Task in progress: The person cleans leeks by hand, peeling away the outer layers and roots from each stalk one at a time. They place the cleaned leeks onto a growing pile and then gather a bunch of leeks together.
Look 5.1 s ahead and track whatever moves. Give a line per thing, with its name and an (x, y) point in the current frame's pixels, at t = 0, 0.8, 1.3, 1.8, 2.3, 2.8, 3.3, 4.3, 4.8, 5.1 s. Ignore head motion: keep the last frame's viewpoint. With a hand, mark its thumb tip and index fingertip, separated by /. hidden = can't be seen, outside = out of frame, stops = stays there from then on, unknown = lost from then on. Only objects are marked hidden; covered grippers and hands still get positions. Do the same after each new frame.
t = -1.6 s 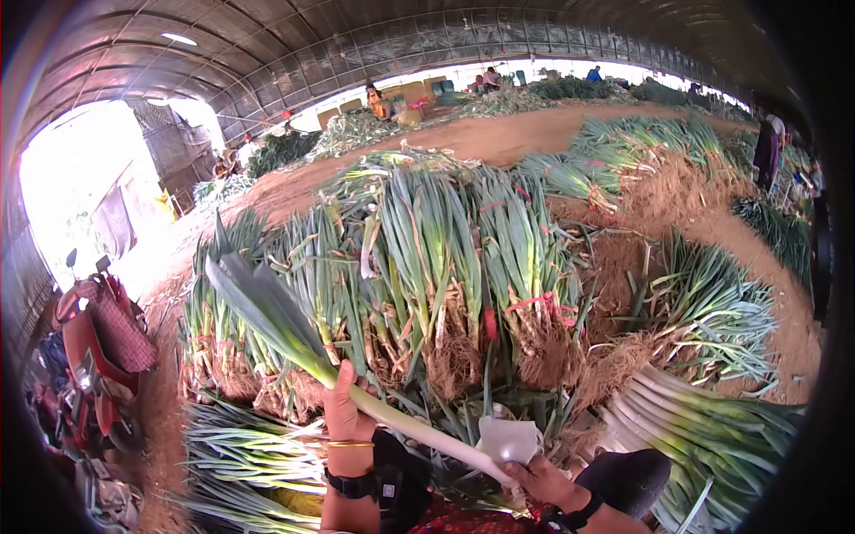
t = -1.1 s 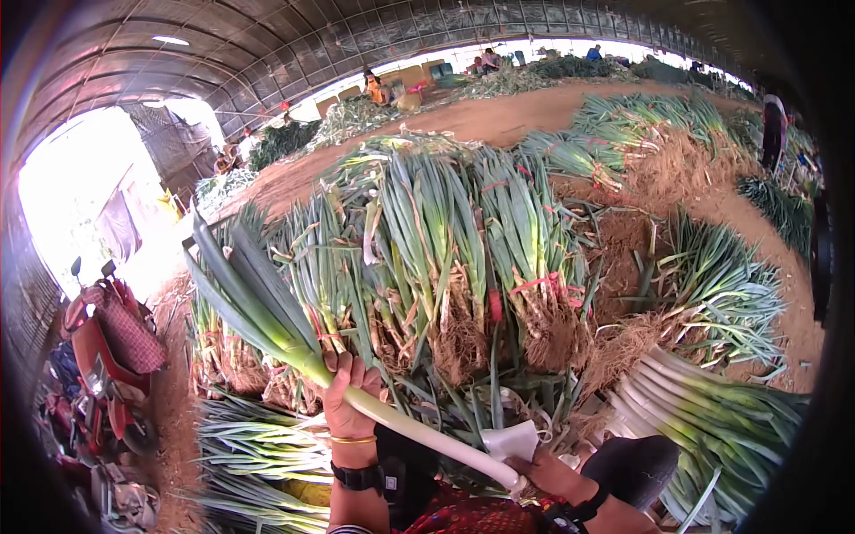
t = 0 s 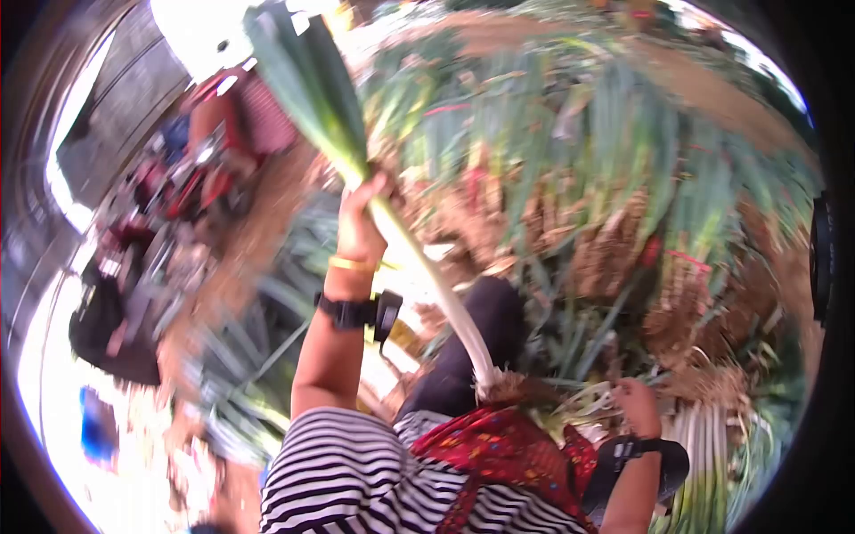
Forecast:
leek with long white stalk: (378, 207) (273, 421) hidden hidden hidden hidden hidden hidden hidden hidden
leek with pale green stalk: hidden hidden hidden hidden hidden hidden (632, 177) (633, 165) (643, 167) (662, 151)
left hand: (378, 179)/(378, 182) (278, 417)/(261, 409) (412, 325)/(405, 309) (438, 374)/(430, 374) (476, 392)/(491, 381) (626, 234)/(628, 234) (604, 213)/(606, 213) (593, 211)/(592, 213) (611, 231)/(614, 240) (611, 236)/(609, 247)
right hand: (615, 395)/(618, 387) (602, 376)/(600, 371) (670, 407)/(676, 399) (598, 514)/(609, 508) outside (729, 116)/(715, 110) (620, 212)/(625, 214) (628, 189)/(625, 192) (628, 195)/(630, 198) (648, 184)/(653, 188)

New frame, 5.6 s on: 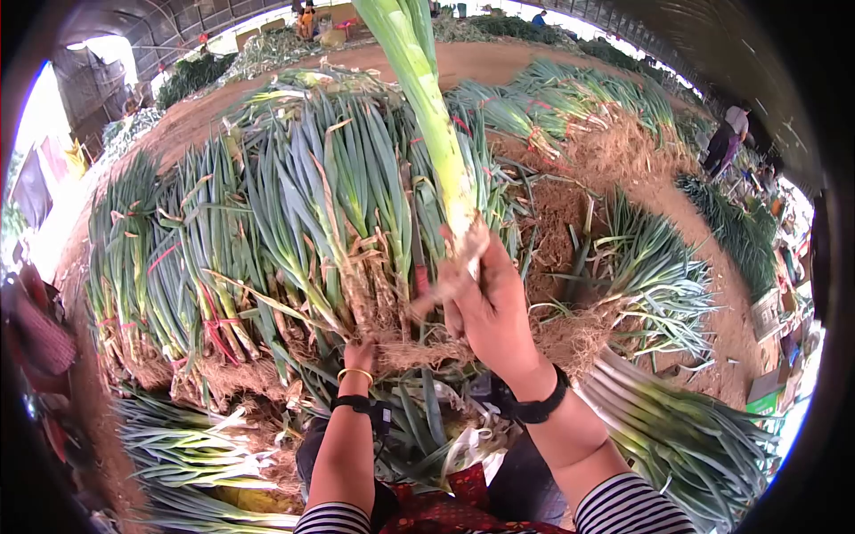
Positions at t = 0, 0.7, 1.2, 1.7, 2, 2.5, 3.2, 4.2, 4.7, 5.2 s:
leek with pale green stalk: (448, 160) (360, 298) (390, 306) (376, 386) (392, 413) (407, 421) (267, 381) (295, 434) (320, 441) (530, 371)
long green outer leek leaf: hidden hidden hidden hidden hidden (295, 381) (298, 469) hidden hidden (417, 415)
left hand: (369, 337)/(361, 340) (386, 364)/(369, 353) (373, 331)/(375, 323) (306, 366)/(379, 329) (375, 391)/(387, 380) (374, 386)/(376, 386) (183, 311)/(198, 324) (245, 422)/(220, 364) (214, 448)/(236, 407) (612, 336)/(601, 293)
right hand: (449, 268)/(449, 245) (412, 409)/(411, 379) (456, 428)/(470, 379) (464, 441)/(463, 406) (463, 459)/(484, 414) (476, 487)/(484, 473) outside/(509, 518) (484, 467)/(496, 449) (433, 462)/(445, 445) (656, 413)/(663, 386)

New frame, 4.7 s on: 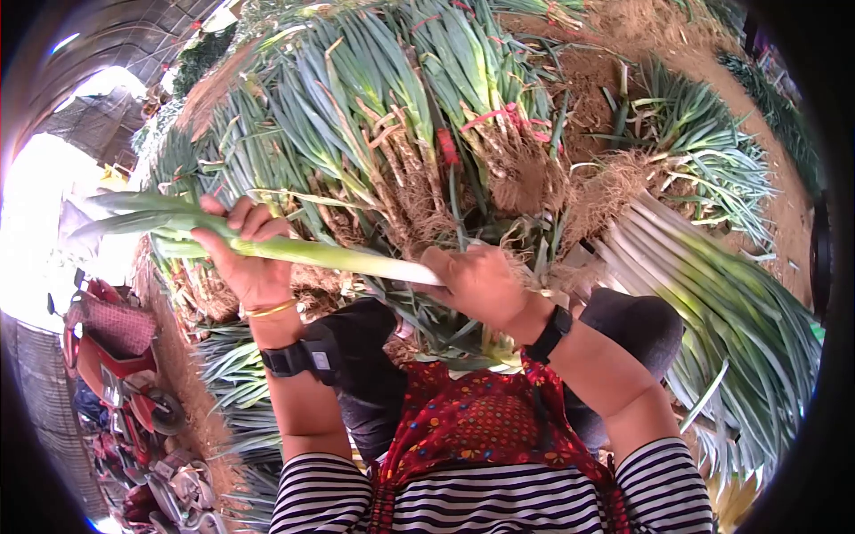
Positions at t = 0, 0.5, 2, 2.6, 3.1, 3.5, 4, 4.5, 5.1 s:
leek with pale green stalk: (301, 251) (442, 113) (714, 257) (709, 259) (700, 268) (700, 268) (700, 268) (700, 268) hidden
left hand: (194, 239)/(209, 197) (480, 33)/(475, 16) unknown
right hand: (427, 284)/(437, 262) (680, 220)/(676, 174) (754, 291)/(755, 257) (749, 287)/(753, 256) (739, 296)/(742, 276) (734, 296)/(742, 278) (741, 318)/(753, 281) (717, 283)/(723, 249) (389, 145)/(395, 141)

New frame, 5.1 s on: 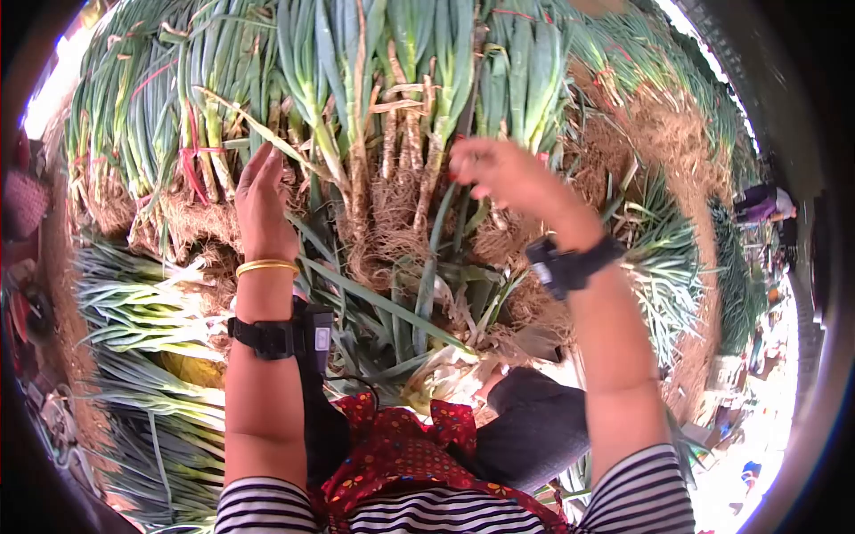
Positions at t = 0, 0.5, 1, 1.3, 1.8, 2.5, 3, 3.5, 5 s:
thick leek with dry brown leaf: (355, 127) (355, 131) (337, 134) (340, 139) (371, 83) (375, 64) (412, 56) (414, 97) (318, 278)
left hand: (276, 153)/(269, 143) (256, 131)/(260, 126) (245, 147)/(255, 137) (226, 147)/(236, 140) (189, 161)/(201, 150) (213, 144)/(224, 133) (231, 140)/(241, 133) (217, 141)/(228, 132) (199, 268)/(323, 197)
right hand: (458, 168)/(456, 158) (351, 219)/(372, 214) (320, 216)/(339, 211) (320, 227)/(346, 225) (362, 193)/(376, 201) (366, 266)/(379, 234) (383, 213)/(394, 191) (406, 164)/(422, 144) (398, 434)/(425, 397)

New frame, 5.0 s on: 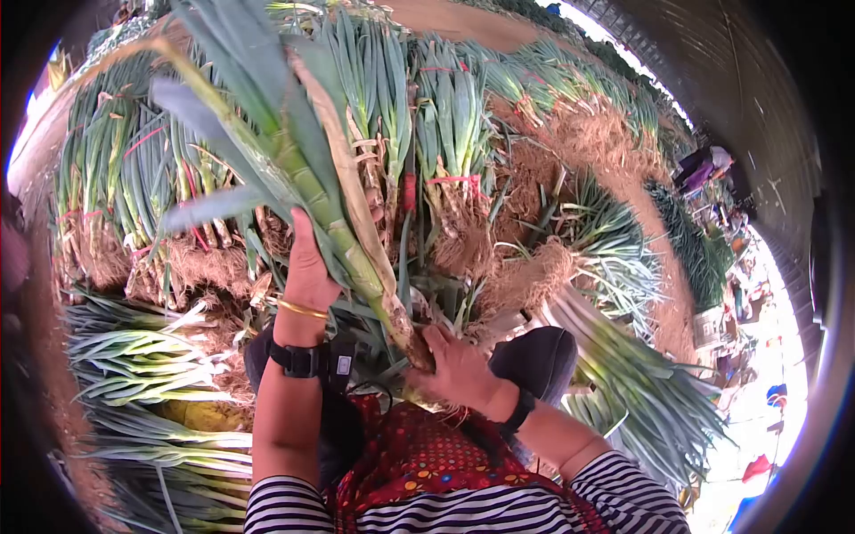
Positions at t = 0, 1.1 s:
thick leek with dry brown leaf: (341, 240) (276, 256)
left hand: (289, 205)/(347, 181) (211, 167)/(243, 178)
right hand: (411, 367)/(424, 328) (518, 385)/(514, 372)

